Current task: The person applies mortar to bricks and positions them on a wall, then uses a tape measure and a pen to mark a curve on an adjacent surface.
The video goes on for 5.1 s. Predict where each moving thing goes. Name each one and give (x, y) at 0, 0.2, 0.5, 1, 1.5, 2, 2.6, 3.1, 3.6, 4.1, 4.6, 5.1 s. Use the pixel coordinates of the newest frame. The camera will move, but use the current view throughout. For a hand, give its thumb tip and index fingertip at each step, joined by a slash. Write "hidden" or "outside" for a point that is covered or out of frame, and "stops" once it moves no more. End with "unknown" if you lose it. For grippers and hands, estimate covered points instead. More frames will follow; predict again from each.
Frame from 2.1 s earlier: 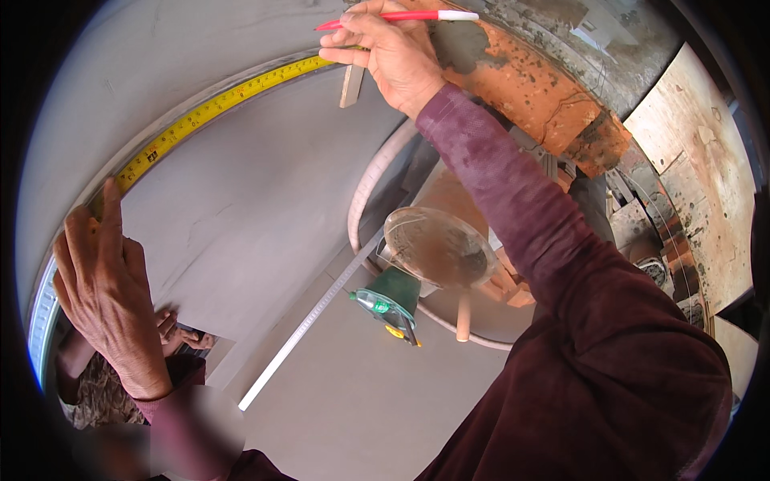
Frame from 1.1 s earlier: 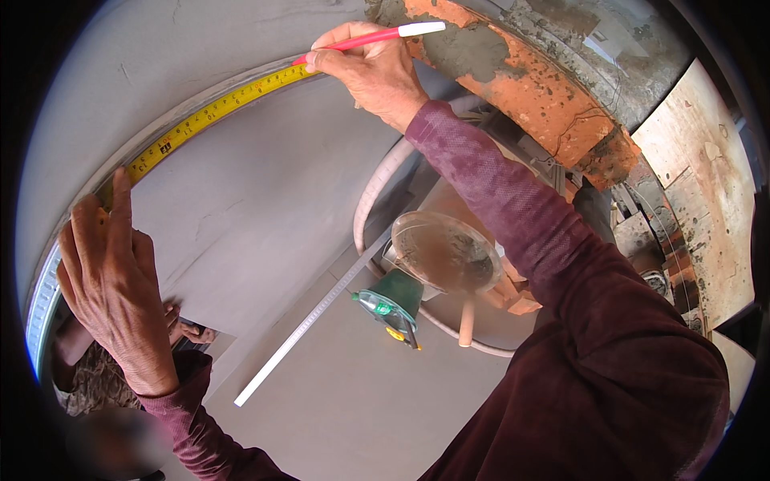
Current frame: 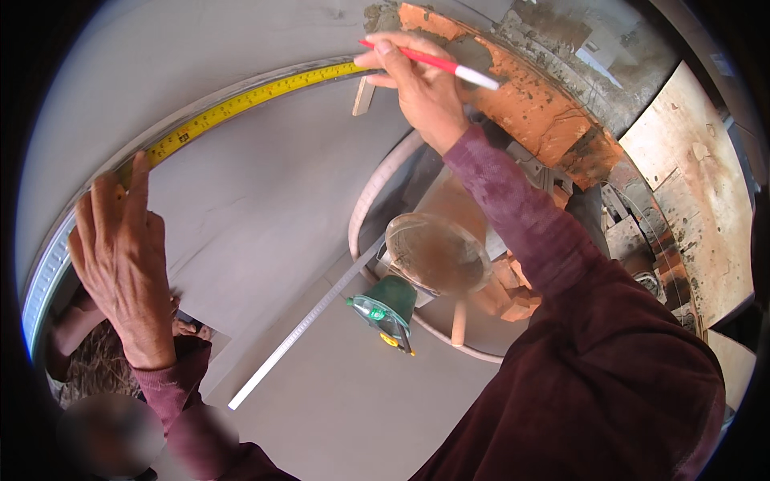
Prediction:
yellow tape measure: (236, 105) (238, 113) (171, 149) (167, 199) (185, 142) (201, 124) (204, 118) (192, 126) (188, 125) (188, 125) (195, 121) (155, 146)
red pen with white cap: (431, 60) (426, 71) (402, 76) (396, 104) (359, 73) (431, 66) (415, 53) (319, 48) (315, 56) (314, 57) (330, 51) (236, 77)
left hand: (126, 219)/(131, 157) (131, 228)/(135, 165) (73, 309)/(62, 257) (79, 330)/(68, 286) (104, 257)/(100, 196) (123, 221)/(121, 165) (123, 213)/(123, 159) (125, 217)/(122, 161) (123, 215)/(123, 159) (123, 211)/(124, 159) stops
right hand: (377, 46)/(366, 44) (374, 68)/(370, 53) (356, 83)/(364, 41) (341, 121)/(330, 93) (316, 81)/(314, 43) (382, 68)/(380, 43) (358, 50)/(351, 42) (267, 79)/(269, 82) (264, 90)/(265, 87) (262, 91)/(264, 88) (266, 64)/(266, 66) (171, 121)/(179, 111)

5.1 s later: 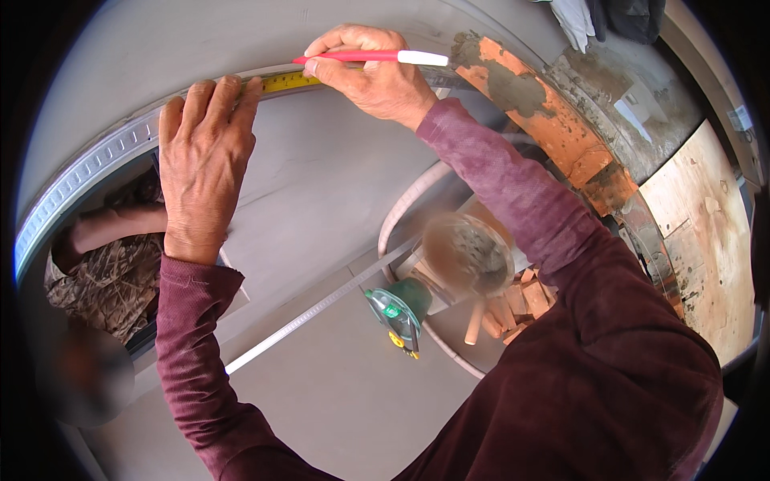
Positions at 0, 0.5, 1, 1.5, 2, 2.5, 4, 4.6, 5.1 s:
yellow tape measure: (286, 82) (278, 86) (281, 84) (308, 80) (387, 147) (369, 85) (321, 17) (292, 30) (272, 45)
red pen with white cap: (373, 57) (359, 63) (361, 58) (405, 38) (570, 128) (421, 48) (295, 14) (558, 70) (638, 134)
left hand: (233, 123)/(248, 80) (233, 124)/(247, 81) (233, 124)/(247, 82) (233, 126)/(249, 83) (337, 250)/(335, 218) (432, 141)/(416, 103) (347, 41)/(365, 42) (346, 54)/(368, 45) (334, 60)/(354, 52)
right hand: (312, 68)/(313, 64) (304, 78)/(305, 75) (304, 74)/(306, 71) (339, 32)/(336, 28) (506, 101)/(532, 55) (319, 79)/(309, 44) (248, 30)/(230, 18) (489, 30)/(487, 9) (606, 97)/(606, 80)

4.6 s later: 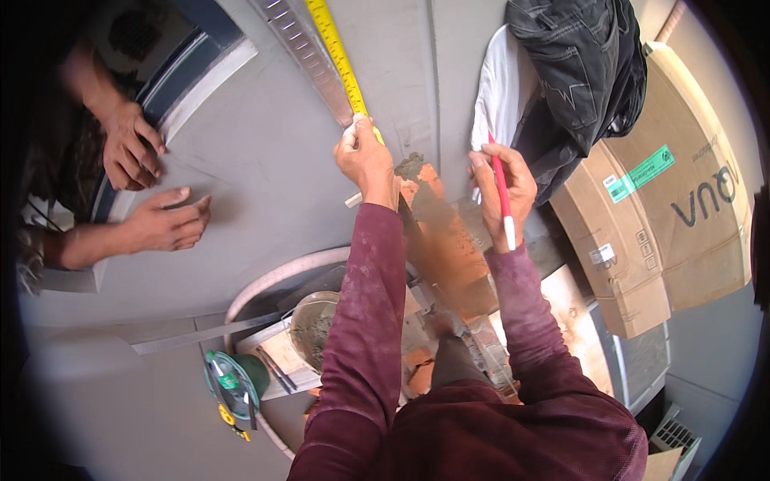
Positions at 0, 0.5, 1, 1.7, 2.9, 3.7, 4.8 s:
yellow tape measure: (343, 70) (329, 67) (324, 69) (322, 54) (302, 4) (310, 28) (339, 76)
red pen with white cap: (502, 192) (523, 248) (512, 236) (406, 63) (368, 29) (370, 95) (501, 210)
left hand: (357, 117)/(371, 122) (352, 115)/(365, 119) (350, 114)/(362, 118) (355, 121)/(371, 122) (372, 170)/(385, 174) (362, 169)/(374, 173) (361, 127)/(376, 133)
right hand: (478, 158)/(483, 147) (509, 222)/(512, 213) (501, 210)/(498, 199) (364, 20)/(363, 12) outside (330, 60)/(331, 53) (477, 174)/(475, 165)

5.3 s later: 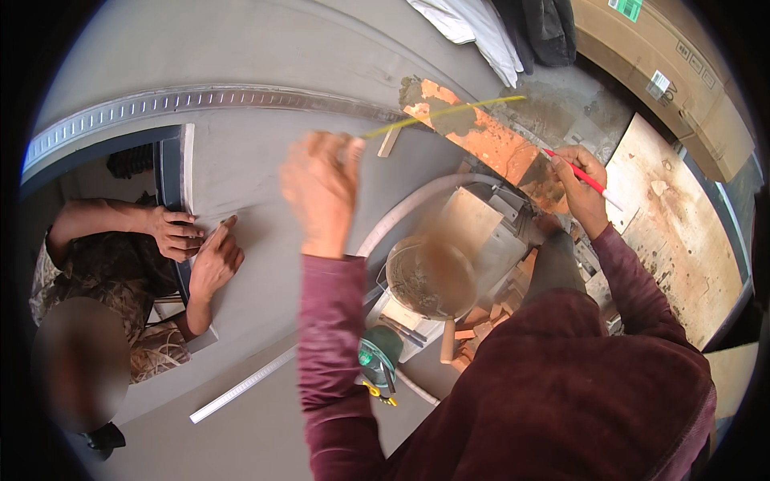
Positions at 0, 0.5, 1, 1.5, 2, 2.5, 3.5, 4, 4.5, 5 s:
yellow tape measure: (421, 118) (289, 114) (243, 120) (246, 124) (240, 127) (239, 128) (342, 123) (362, 120) stops
red pen with white cap: (585, 178) (569, 208) (569, 213) (576, 213) (578, 212) (555, 210) (555, 214) (562, 216) (545, 212) (474, 153)
left hand: (352, 141)/(338, 142) (229, 103)/(206, 109) (163, 129)/(141, 139) (164, 137)/(143, 147) (157, 142)/(136, 153) (157, 142)/(136, 153) (285, 126)/(273, 130) (311, 121)/(304, 126) stops
right hand: (554, 160)/(551, 155) (538, 194)/(534, 188) (538, 201)/(534, 194) (546, 199)/(543, 193) (550, 200)/(546, 194) (524, 202)/(522, 195) (526, 205)/(523, 200) (531, 205)/(529, 201) (515, 204)/(513, 200) (442, 142)/(436, 144)

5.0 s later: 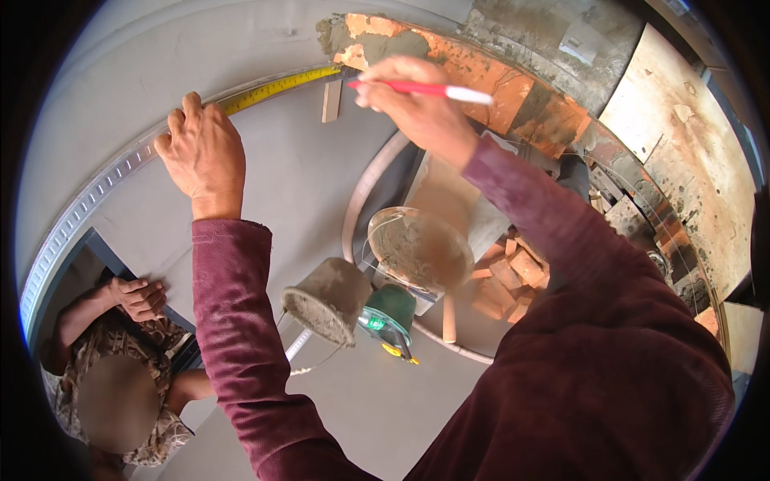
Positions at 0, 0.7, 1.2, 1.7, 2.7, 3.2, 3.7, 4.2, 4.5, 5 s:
yellow tape measure: (274, 87) (272, 89) (273, 87) (273, 88) (256, 94) (254, 96) (248, 100) (247, 101) (273, 88) (273, 89)
red pen with white cap: (421, 89) (357, 44) (391, 56) (397, 62) (335, 60) (325, 57) (307, 70) (306, 70) (388, 32) (365, 34)
right hand: (366, 88)/(364, 91) (316, 49)/(311, 54) (347, 49)/(344, 49) (354, 53)/(352, 52) (290, 72)/(288, 73) (278, 71)/(278, 72) (265, 87)/(264, 86) (263, 88)/(262, 87) (307, 30)/(302, 30) (320, 36)/(312, 39)

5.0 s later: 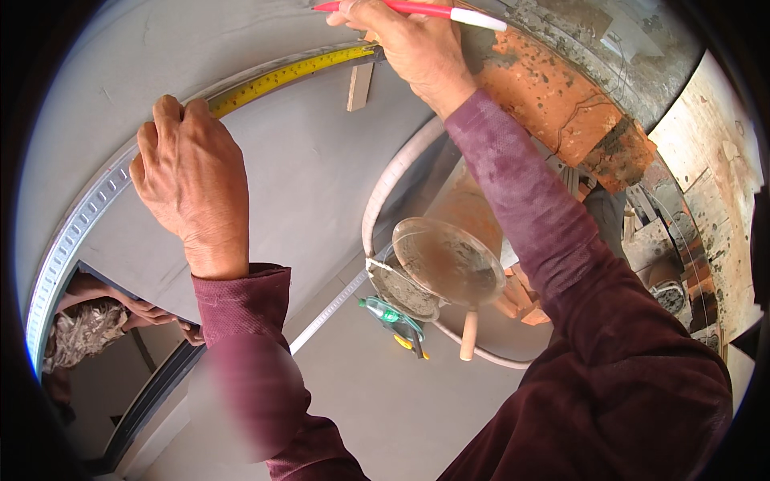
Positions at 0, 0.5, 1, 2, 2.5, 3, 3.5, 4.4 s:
yellow tape measure: (282, 76) (296, 71) (237, 108) (240, 99) (238, 105) (176, 142) (177, 136) (181, 126)
red pen with white cap: (411, 8) (500, 97) (531, 128) (534, 127) (525, 116) (529, 128) (516, 116) (309, 37)
left hand: (196, 120)/(195, 126) (218, 111)/(215, 115) (158, 163)/(155, 172) (161, 150)/(156, 156) (157, 156)/(153, 166) (97, 211)/(95, 215) (102, 199)/(100, 206) (105, 189)/(102, 197)
right hand: (346, 7)/(335, 10) (440, 89)/(429, 81) (482, 120)/(468, 111) (482, 118)/(471, 111) (470, 114)/(458, 105) (475, 123)/(462, 113) (457, 112)/(443, 104) (248, 67)/(251, 68)

